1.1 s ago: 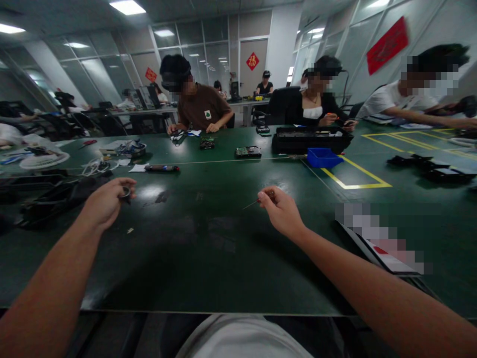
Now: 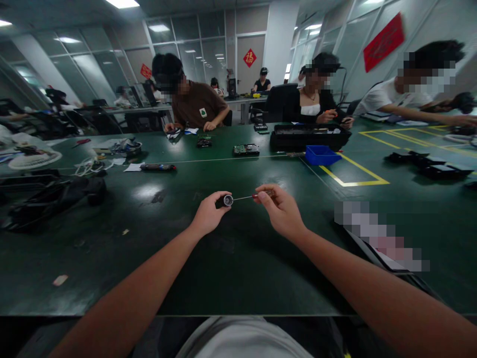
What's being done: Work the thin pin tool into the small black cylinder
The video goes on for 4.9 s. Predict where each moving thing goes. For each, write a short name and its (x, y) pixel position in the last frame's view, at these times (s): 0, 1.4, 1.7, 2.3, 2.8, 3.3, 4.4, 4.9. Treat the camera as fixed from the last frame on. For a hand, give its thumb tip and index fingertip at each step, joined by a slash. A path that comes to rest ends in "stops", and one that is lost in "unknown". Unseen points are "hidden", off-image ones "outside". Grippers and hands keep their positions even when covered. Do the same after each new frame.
small round metal insert: (228, 201) (235, 204) (234, 204) (235, 201) (235, 203) (235, 204) (233, 203) (259, 212)
right hand: (259, 193)/(256, 191) (257, 194)/(252, 200) (258, 194)/(252, 198) (265, 184)/(262, 192) (262, 187)/(259, 191) (257, 192)/(257, 196) (260, 189)/(259, 192) (270, 181)/(268, 187)

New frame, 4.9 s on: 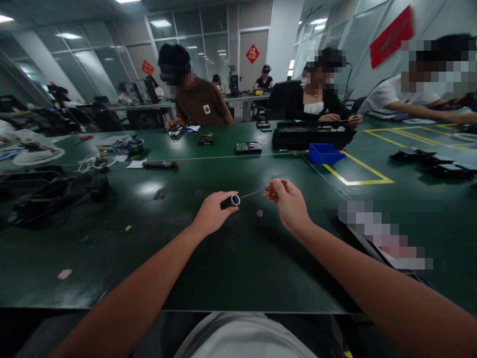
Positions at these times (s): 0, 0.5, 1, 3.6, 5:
thin pin tool with red handle: (262, 191) (268, 180) (269, 179) (264, 183) (263, 185)
small black cylinder: (231, 201) (232, 197) (258, 203) hidden hidden
small round metal insert: (259, 213) (259, 213) (267, 207) hidden hidden
left hand: (236, 207)/(238, 193) (240, 201)/(238, 191) (265, 209)/(263, 203) unknown
right hand: (273, 179)/(270, 184) (278, 177)/(274, 175) (278, 177)/(274, 176) (272, 179)/(269, 179) (271, 180)/(267, 181)

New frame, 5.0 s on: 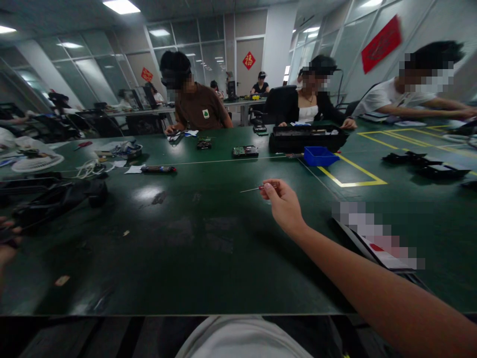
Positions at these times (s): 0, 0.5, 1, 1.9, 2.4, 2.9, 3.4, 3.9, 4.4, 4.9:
thin pin tool with red handle: (258, 188) (257, 191) (257, 191) (255, 194) stops
small black cylinder: hidden (135, 196) (214, 195) (231, 205) stops
right hand: (265, 184)/(262, 184) (263, 185)/(260, 186) (263, 184)/(260, 187) (261, 187)/(257, 189) (262, 187)/(258, 189) (255, 191)/(261, 200) (260, 188)/(256, 196) (262, 190)/(260, 189) (267, 182)/(264, 188) (259, 187)/(260, 194)

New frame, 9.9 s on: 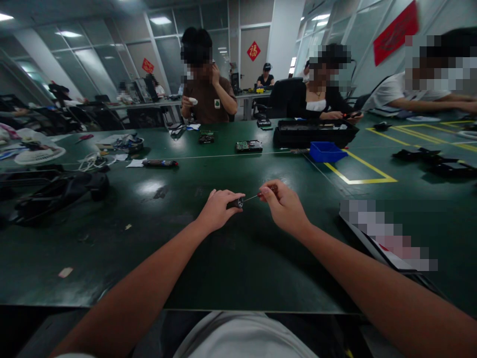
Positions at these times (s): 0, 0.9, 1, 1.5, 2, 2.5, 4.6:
small black cylinder: (235, 203) (235, 204) (235, 204) (234, 203) (234, 203) (221, 186) hidden
small round metal insert: (240, 203) (240, 204) (240, 204) (241, 203) (243, 204) (229, 204) hidden
left hand: (240, 209)/(245, 195) (239, 210)/(244, 198) (239, 210)/(244, 198) (239, 210)/(243, 198) (238, 210)/(242, 197) (228, 188)/(228, 181) unknown

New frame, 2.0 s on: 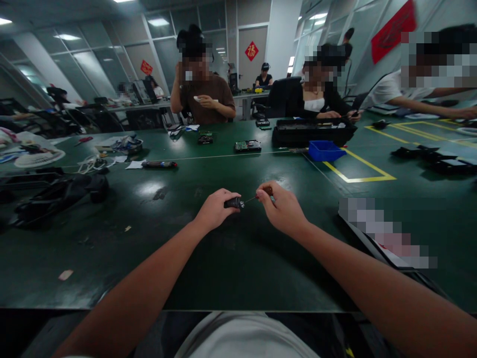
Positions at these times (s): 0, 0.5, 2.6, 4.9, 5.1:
small black cylinder: (233, 203) (220, 187) hidden hidden hidden
small round metal insert: (241, 204) (228, 205) hidden hidden hidden
left hand: (237, 210)/(241, 197) (226, 188)/(226, 182) unknown

